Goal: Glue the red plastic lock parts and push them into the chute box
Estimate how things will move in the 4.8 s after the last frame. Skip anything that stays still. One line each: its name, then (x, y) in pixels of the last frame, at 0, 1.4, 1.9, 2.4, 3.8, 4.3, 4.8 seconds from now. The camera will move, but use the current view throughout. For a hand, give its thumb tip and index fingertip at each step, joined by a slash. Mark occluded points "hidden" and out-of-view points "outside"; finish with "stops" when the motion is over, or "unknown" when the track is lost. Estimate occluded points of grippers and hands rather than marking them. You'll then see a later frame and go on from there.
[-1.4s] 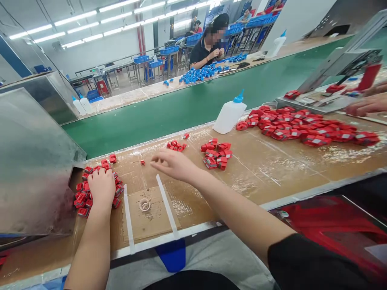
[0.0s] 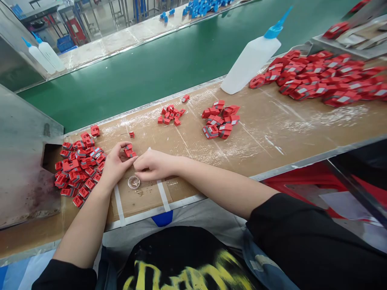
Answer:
thin wooden glue stick: (135, 179) (135, 148) (136, 151) (127, 145) (134, 182) stops
red plastic lock body: (129, 151) (130, 152) (129, 151) (116, 146) (130, 151) (124, 147) (127, 146)
left hand: (137, 159)/(132, 145) (139, 159)/(133, 146) (139, 158)/(132, 145) (126, 148)/(116, 135) (130, 152)/(131, 143) (128, 145)/(127, 139) (134, 154)/(129, 140)
right hand: (137, 172)/(150, 171) (138, 143)/(151, 149) (139, 147)/(152, 152) (131, 144)/(132, 143) (132, 148)/(122, 145) (128, 160)/(113, 137) (128, 161)/(119, 133)

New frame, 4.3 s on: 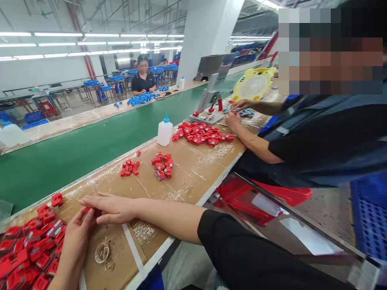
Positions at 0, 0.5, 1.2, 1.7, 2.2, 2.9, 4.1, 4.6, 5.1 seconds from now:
thin wooden glue stick: (104, 247) (104, 247) (104, 247) (104, 247) (104, 247) (108, 244) (104, 207) stops
red plastic lock body: (91, 210) (94, 208) (123, 200) hidden hidden hidden hidden hidden hidden
red plastic lock body: hidden hidden hidden hidden (89, 203) (92, 213) (100, 214) stops
left hand: (95, 207)/(95, 201) (101, 215)/(96, 202) (100, 212)/(102, 204) (93, 225)/(100, 220) (103, 222)/(88, 205) (99, 217)/(93, 203) (104, 221)/(103, 205) stops
right hand: (95, 225)/(79, 203) (95, 226)/(86, 197) (124, 209)/(121, 197) (73, 205)/(64, 198) (87, 209)/(91, 202) (105, 246)/(118, 234) (105, 204)/(117, 206) stops

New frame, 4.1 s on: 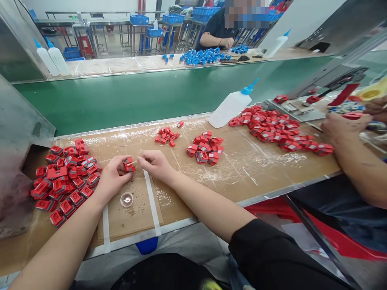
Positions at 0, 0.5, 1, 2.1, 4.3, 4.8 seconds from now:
thin wooden glue stick: (135, 161) (135, 160) (136, 161) (127, 199) stops
right hand: (138, 159)/(149, 165) (139, 158)/(149, 164) (139, 158)/(151, 163) (156, 140)/(154, 136) unknown

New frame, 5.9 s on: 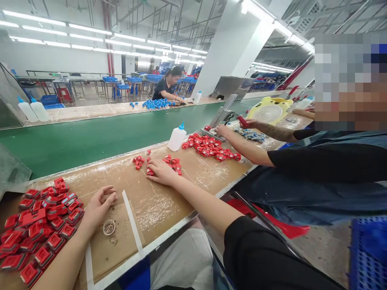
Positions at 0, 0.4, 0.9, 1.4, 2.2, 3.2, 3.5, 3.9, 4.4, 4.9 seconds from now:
thin wooden glue stick: (110, 226) (110, 226) (110, 226) (110, 226) (110, 226) (110, 226) (114, 222) (114, 223) (119, 183) (117, 184)
handful of red lock bodies: hidden hidden hidden hidden (73, 160) (95, 186) (101, 192) hidden hidden hidden
cluster of assembled red lock parts: (173, 165) (182, 163) (186, 164) stops
left hand: (115, 193)/(114, 188) (117, 195)/(116, 189) (115, 200)/(116, 192) (72, 181)/(67, 179) (81, 159)/(79, 153) (90, 179)/(96, 172) (99, 178)/(102, 175) (111, 190)/(105, 180) (116, 194)/(110, 185) (116, 194)/(110, 186)
right hand: (148, 177)/(147, 169) (168, 170)/(164, 163) (136, 159)/(136, 158) (116, 188)/(121, 192) (116, 191)/(123, 191) (117, 211)/(127, 207) (117, 223)/(126, 215) (116, 224)/(126, 221) (123, 178)/(133, 185) (121, 180)/(130, 185)

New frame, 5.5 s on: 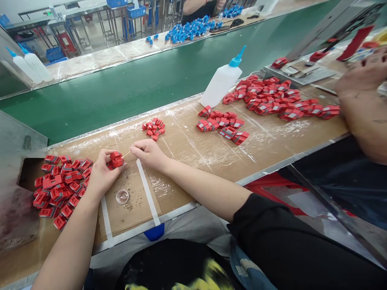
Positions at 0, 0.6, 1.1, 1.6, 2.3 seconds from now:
thin wooden glue stick: (126, 155) (122, 195) (121, 198) stops
red plastic lock body: (115, 160) (110, 157) (108, 153) (104, 154) (114, 160)
left hand: (126, 164)/(116, 155) (121, 161)/(110, 152) (116, 157)/(110, 146) (103, 152)/(110, 152) (109, 153)/(119, 161)
right hand: (130, 148)/(144, 154) (124, 187)/(138, 181) (153, 142)/(156, 138) (132, 144)/(134, 142) (119, 162)/(120, 157)

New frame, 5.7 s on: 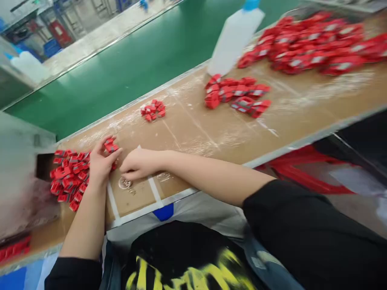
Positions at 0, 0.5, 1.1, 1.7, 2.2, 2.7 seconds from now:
thin wooden glue stick: hidden (119, 152) (119, 144) (120, 142) (125, 181) (124, 182)
right hand: (124, 175)/(134, 175) (122, 152)/(137, 155) (121, 138)/(136, 144) (124, 136)/(139, 141) (120, 170)/(134, 165) (147, 121)/(148, 119)

